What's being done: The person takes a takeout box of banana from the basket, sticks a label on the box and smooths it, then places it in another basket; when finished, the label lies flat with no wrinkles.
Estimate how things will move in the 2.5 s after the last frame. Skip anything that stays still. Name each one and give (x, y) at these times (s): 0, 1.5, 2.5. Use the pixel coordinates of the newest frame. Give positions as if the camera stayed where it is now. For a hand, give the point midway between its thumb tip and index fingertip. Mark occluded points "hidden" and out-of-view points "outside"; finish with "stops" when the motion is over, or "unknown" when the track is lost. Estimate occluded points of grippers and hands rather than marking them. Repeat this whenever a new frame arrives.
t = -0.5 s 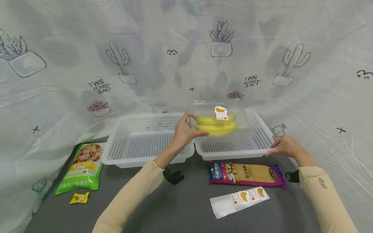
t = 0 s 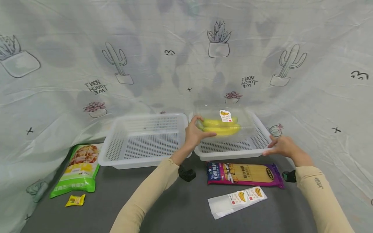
clear takeout box of bananas with label: (222, 124) (226, 136) (225, 133)
left hand: (209, 127) (215, 143) (214, 138)

